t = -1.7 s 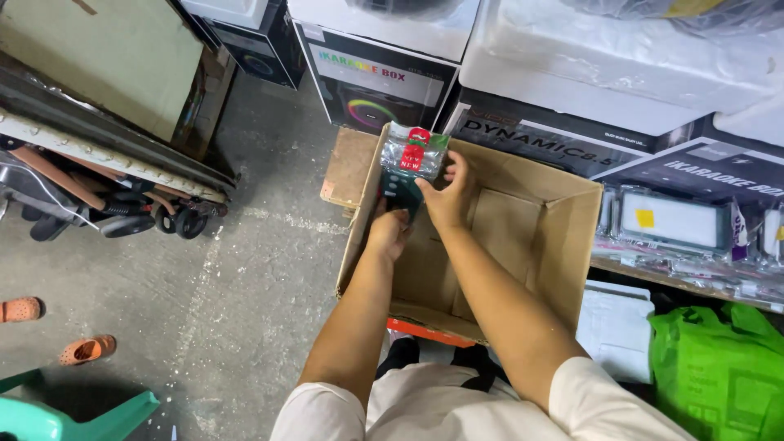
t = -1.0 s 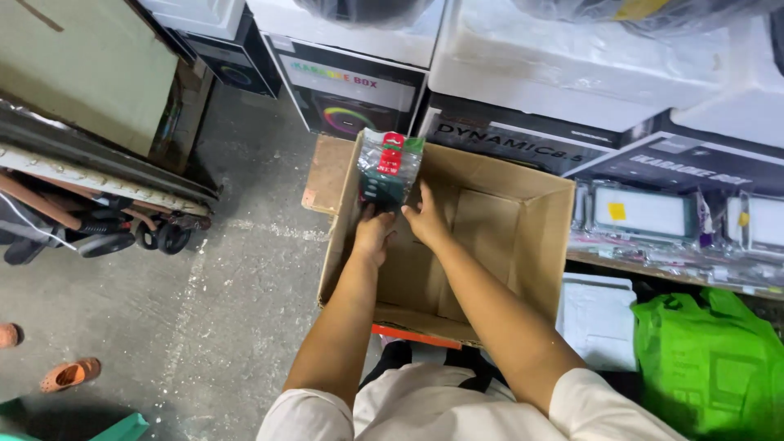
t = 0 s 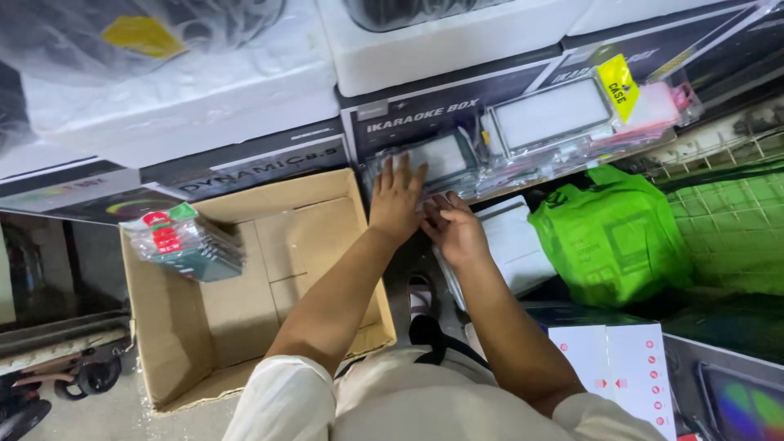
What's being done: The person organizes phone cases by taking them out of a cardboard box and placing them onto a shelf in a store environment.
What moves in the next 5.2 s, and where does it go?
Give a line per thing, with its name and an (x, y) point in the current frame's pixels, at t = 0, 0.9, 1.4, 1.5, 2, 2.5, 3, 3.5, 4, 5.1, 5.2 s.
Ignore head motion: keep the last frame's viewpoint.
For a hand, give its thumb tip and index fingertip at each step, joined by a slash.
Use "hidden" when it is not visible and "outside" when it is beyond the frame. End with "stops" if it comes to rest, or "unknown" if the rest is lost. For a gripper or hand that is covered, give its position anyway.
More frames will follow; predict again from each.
green phone case with purple UKC header: (431, 159) (431, 159) (431, 159) (431, 159) (431, 159) (431, 158) (303, 178) (256, 248) (264, 255) (203, 241) (200, 264)
clear phone case with ring holder: hidden hidden hidden hidden hidden hidden (355, 206) (311, 256) (311, 287) (336, 286) (333, 287)
left hand: (420, 210)/(424, 163) (405, 193)/(416, 151) (399, 181)/(411, 147) (401, 180)/(412, 147) (399, 194)/(409, 150) (394, 196)/(410, 156) (358, 248)/(339, 226) (315, 305)/(294, 267) (310, 324)/(284, 281) (327, 323)/(307, 300) (327, 322)/(308, 297)
right hand: (446, 213)/(449, 191) (445, 206)/(442, 179) (444, 210)/(440, 192) (444, 207)/(439, 188) (444, 207)/(438, 185) (438, 203)/(436, 190) (433, 199)/(434, 183) (321, 264)/(318, 235) (327, 256)/(306, 234) (254, 235)/(252, 213) (250, 245)/(248, 227)

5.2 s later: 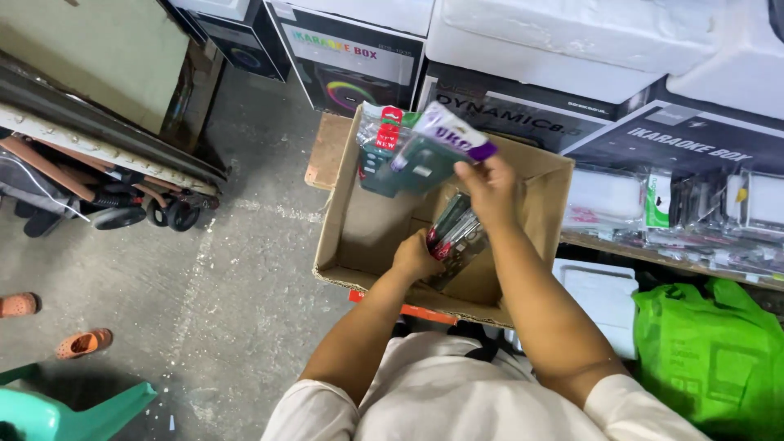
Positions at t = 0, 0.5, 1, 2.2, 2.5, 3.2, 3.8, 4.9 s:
green phone case with purple UKC header: (429, 157) (378, 167) (379, 148) stops
dark green phone case with red NEW tag: (450, 217) (447, 209) (445, 200) (390, 186) (381, 195) (382, 196) (382, 196) hidden
clear phone case with ring holder: (463, 243) (460, 220) (467, 235) (470, 223) (472, 223) (471, 222) (498, 242) (356, 200)
left hand: (443, 269)/(432, 239) (446, 259)/(423, 242) (449, 259)/(444, 234) (454, 254)/(449, 237) (454, 244)/(453, 236) (454, 245)/(455, 214) (462, 267)/(467, 230) (357, 224)/(353, 201)
right hand: (461, 165)/(466, 148) (396, 172)/(406, 165) (459, 159)/(474, 139) (401, 180)/(403, 163) (389, 177)/(391, 173) (520, 185)/(505, 185) (555, 203)/(545, 192) (415, 202)/(421, 184)

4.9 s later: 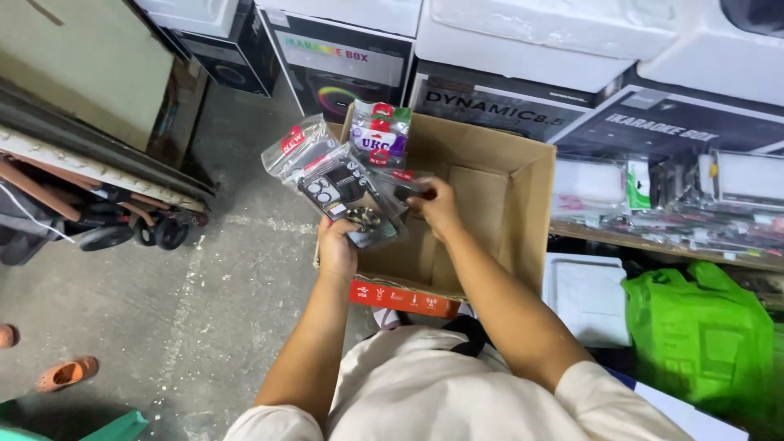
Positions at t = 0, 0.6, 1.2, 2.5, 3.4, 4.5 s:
dark phone case in clear NEW sleeve: (398, 192) (378, 184) (377, 166) (375, 163) hidden hidden
black phone case with red heart: (303, 154) (314, 166) (331, 163) (379, 199) (363, 188) (363, 188)
clear phone case with ring holder: (350, 202) (354, 209) (358, 210) (444, 224) (395, 202) (488, 178)
left hand: (353, 225)/(348, 203) (351, 234)/(346, 207) (354, 233)/(352, 207) (408, 239)/(419, 228) (380, 224)/(385, 213) (446, 203)/(434, 197)
right hand: (408, 203)/(412, 185) (365, 203)/(400, 169) (387, 200)/(394, 197) (407, 198)/(404, 191) (455, 150)/(429, 158) (551, 168)/(535, 168)

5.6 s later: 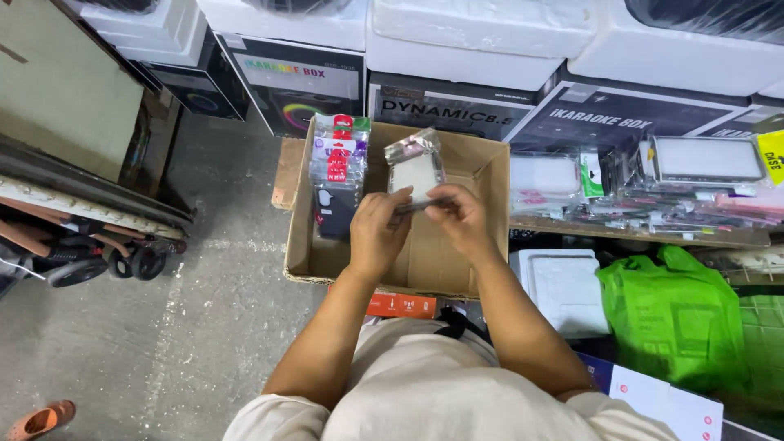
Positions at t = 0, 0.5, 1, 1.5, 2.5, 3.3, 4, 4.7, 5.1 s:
clear phone case with ring holder: (416, 175) (422, 196) (424, 203) (431, 200) (434, 197) (428, 182) (413, 147) (421, 157) (410, 183)
left hand: (408, 217)/(410, 192) (411, 215)/(402, 198) (414, 212)/(412, 200) (420, 214)/(412, 200) (416, 203)/(405, 202) (408, 194)/(403, 204) (409, 207)/(406, 195) (409, 215)/(403, 198) (385, 232)/(385, 218)
right hand: (425, 215)/(429, 193) (452, 199)/(451, 192) (444, 203)/(442, 191) (458, 197)/(458, 190) (458, 192)/(463, 195) (460, 190)/(461, 205) (461, 191)/(472, 174) (446, 206)/(460, 165) (433, 173)/(446, 156)

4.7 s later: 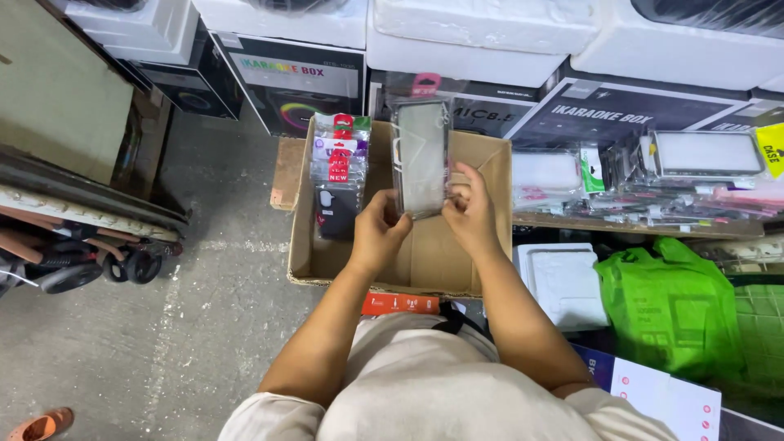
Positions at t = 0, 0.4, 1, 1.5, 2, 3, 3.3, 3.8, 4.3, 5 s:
clear phone case with ring holder: (421, 157) (410, 183) (340, 196) (337, 197) (339, 193) (358, 194) stops
left hand: (410, 215)/(403, 198) (385, 232)/(386, 219) (337, 222)/(339, 219) (331, 210)/(342, 208) (333, 204)/(343, 205) (568, 217)/(566, 182) (584, 189)/(577, 156) (517, 188)/(528, 141) (602, 169)/(626, 134) (702, 189)/(734, 135)
right hand: (446, 205)/(460, 164) (433, 173)/(446, 156) (346, 214)/(373, 182) (349, 222)/(350, 211) (352, 222)/(365, 207) (578, 215)/(581, 205) (586, 207)/(585, 200) (532, 191)/(534, 178) (592, 202)/(595, 199) (697, 192)/(697, 175)

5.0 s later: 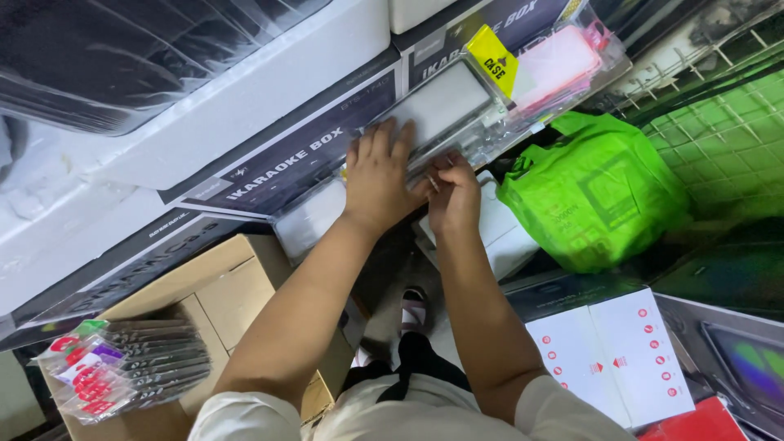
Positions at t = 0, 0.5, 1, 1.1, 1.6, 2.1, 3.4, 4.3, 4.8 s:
bundle of phone cases with yellow CASE header: (441, 108) (414, 107) (314, 162) (281, 205) (255, 295) (280, 312) (300, 306) (293, 315) (308, 316)
patterned black phone case with green header: hidden hidden (341, 192) (309, 248) (264, 339) (283, 347) (182, 394) stops
black phone case with purple UKC header: hidden hidden hidden (274, 155) (217, 284) (240, 299) (281, 327) (282, 340) (254, 303)
left hand: (427, 185)/(408, 122) (391, 175)/(386, 121) (321, 264)/(263, 210) (297, 301)/(257, 253) (239, 374)/(237, 331) (255, 374)/(266, 343) (276, 353)/(284, 337) (276, 367)/(271, 341) (267, 352)/(278, 341)
right hand: (446, 171)/(446, 144) (434, 162)/(438, 140) (363, 212)/(370, 188) (317, 247)/(334, 207) (254, 343)/(255, 314) (278, 332)/(281, 306) (192, 380)/(182, 371) (272, 322)/(261, 284) (258, 287)/(259, 245)

